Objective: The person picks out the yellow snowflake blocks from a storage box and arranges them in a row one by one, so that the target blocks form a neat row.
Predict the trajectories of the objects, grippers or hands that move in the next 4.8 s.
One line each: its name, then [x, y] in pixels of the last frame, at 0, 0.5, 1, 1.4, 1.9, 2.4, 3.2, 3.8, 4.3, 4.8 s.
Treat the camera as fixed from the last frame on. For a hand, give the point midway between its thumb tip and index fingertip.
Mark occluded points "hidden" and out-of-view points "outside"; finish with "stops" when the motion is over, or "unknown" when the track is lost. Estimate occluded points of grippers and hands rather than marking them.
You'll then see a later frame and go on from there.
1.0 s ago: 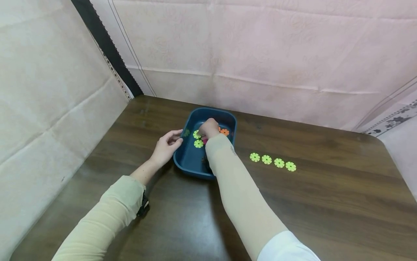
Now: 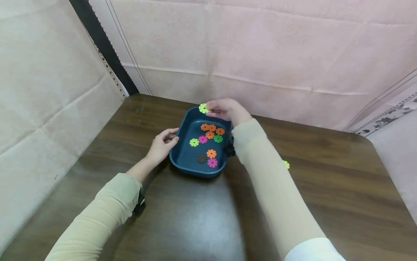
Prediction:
yellow snowflake block: [203, 108] [234, 107] [270, 121] [294, 139] [298, 159] [298, 166] stops
right hand: [205, 105] [234, 104] [270, 118] [295, 138] [299, 157] [298, 163] [291, 149] [249, 104] [209, 95] [196, 119]

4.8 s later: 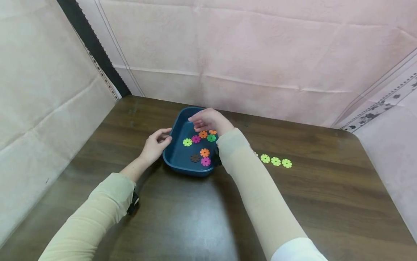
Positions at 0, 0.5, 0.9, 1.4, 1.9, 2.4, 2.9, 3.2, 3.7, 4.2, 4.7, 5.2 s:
yellow snowflake block: [187, 142] [187, 142] [187, 142] [186, 143] [185, 142] [183, 136] [187, 125] [193, 115] [216, 111] [246, 116] [278, 130] [302, 148]
right hand: [189, 119] [187, 121] [187, 131] [183, 141] [183, 140] [182, 133] [186, 122] [193, 113] [216, 108] [246, 114] [279, 127] [302, 146]

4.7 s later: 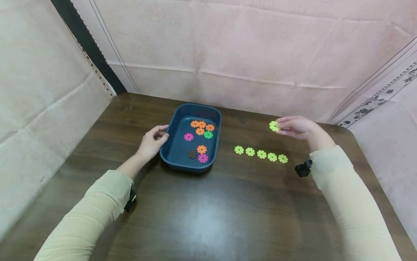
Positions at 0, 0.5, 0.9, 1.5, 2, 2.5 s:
yellow snowflake block: [274, 126] [298, 144] [299, 154] [295, 160] stops
right hand: [274, 124] [298, 142] [299, 152] [293, 159] [293, 159] [300, 155]

